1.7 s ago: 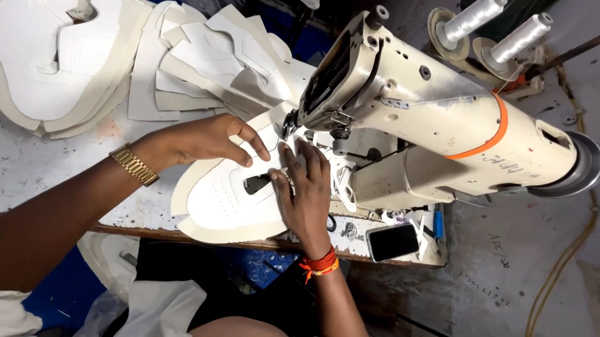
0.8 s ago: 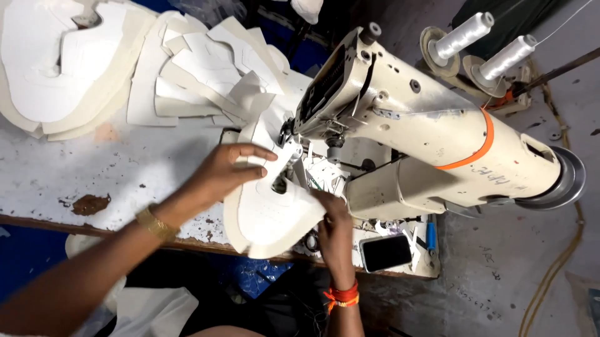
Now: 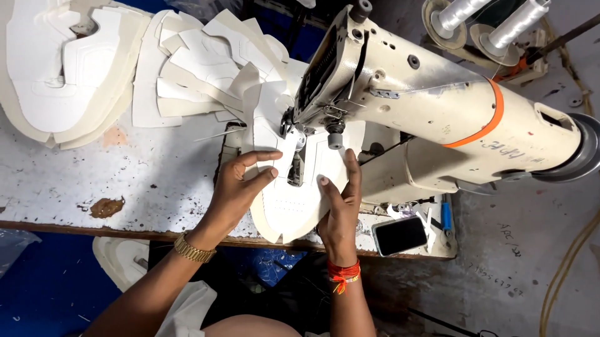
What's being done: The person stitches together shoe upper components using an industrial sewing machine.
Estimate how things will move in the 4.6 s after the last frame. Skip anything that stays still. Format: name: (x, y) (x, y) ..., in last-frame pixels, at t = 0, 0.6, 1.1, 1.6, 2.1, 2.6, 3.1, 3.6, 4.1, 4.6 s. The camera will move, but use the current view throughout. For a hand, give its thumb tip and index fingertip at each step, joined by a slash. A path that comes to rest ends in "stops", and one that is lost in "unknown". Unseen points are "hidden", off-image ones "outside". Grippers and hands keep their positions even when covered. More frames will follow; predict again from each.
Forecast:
white shoe upper with cream lining: (295, 173) (290, 172) (289, 173) (287, 161) (289, 151) (294, 145) (288, 149) stops
black metal scissors: (302, 232) (302, 232) (302, 232) (302, 232) (302, 232) (302, 232) (289, 210) (285, 228) (275, 218) (265, 224)
loose bunch of stitched white shoe uppers: (217, 64) (217, 64) (217, 64) (217, 64) (217, 64) (217, 64) (217, 64) (194, 68) (188, 74) (185, 72)
left hand: (276, 174)/(281, 156) (274, 173)/(278, 155) (277, 178)/(278, 159) (277, 162)/(279, 150) (281, 149)/(271, 141) (284, 148)/(271, 140) (265, 167)/(245, 147) (257, 127)/(236, 107) (249, 131)/(232, 121) (243, 137)/(242, 131)
right hand: (324, 181)/(350, 150) (311, 184)/(333, 155) (309, 193)/(321, 175) (311, 179)/(319, 171) (316, 159)/(323, 152) (470, 189)/(476, 177) (316, 240)/(316, 213) (309, 253)/(311, 230) (293, 249)/(296, 215) (284, 253)/(286, 217)

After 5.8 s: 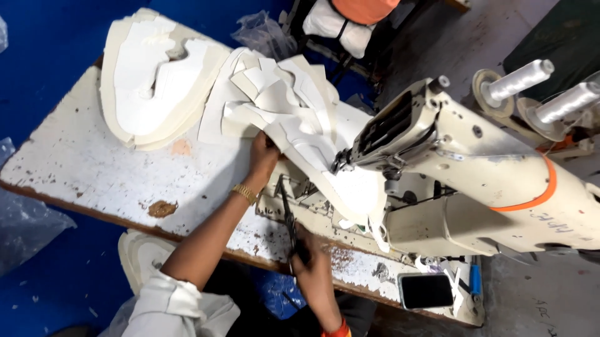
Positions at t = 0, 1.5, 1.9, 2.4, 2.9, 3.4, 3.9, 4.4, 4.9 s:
white shoe upper with cream lining: (337, 178) (363, 174) (337, 182) (334, 196) (339, 184) (339, 182) stops
black metal scissors: (292, 227) (356, 229) (351, 216) stops
loose bunch of stitched white shoe uppers: (272, 94) (219, 84) stops
left hand: (282, 137)/(281, 130) (351, 130)/(358, 126) (339, 161)/(338, 158) (335, 166)/(329, 162) (330, 173)/(328, 161) (323, 184)/(324, 159) (325, 170)/(325, 151) (328, 155)/(338, 141) (328, 165)/(322, 136)
right hand: (294, 252)/(299, 222) (355, 253)/(358, 231) (355, 209)/(362, 178) (355, 195)/(360, 163) (352, 190)/(356, 160) (346, 200)/(345, 178) (345, 195)/(349, 165) (350, 190)/(355, 161) (360, 197)/(358, 163)

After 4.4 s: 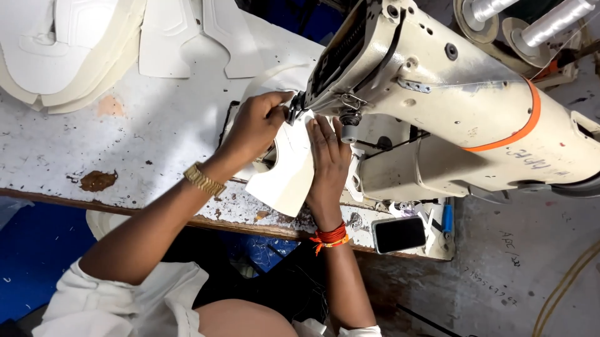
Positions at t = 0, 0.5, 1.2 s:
left hand: (283, 112)/(293, 94) (282, 124)/(273, 90) (285, 119)/(282, 96)
right hand: (309, 150)/(312, 117) (321, 157)/(315, 119) (319, 149)/(323, 115)

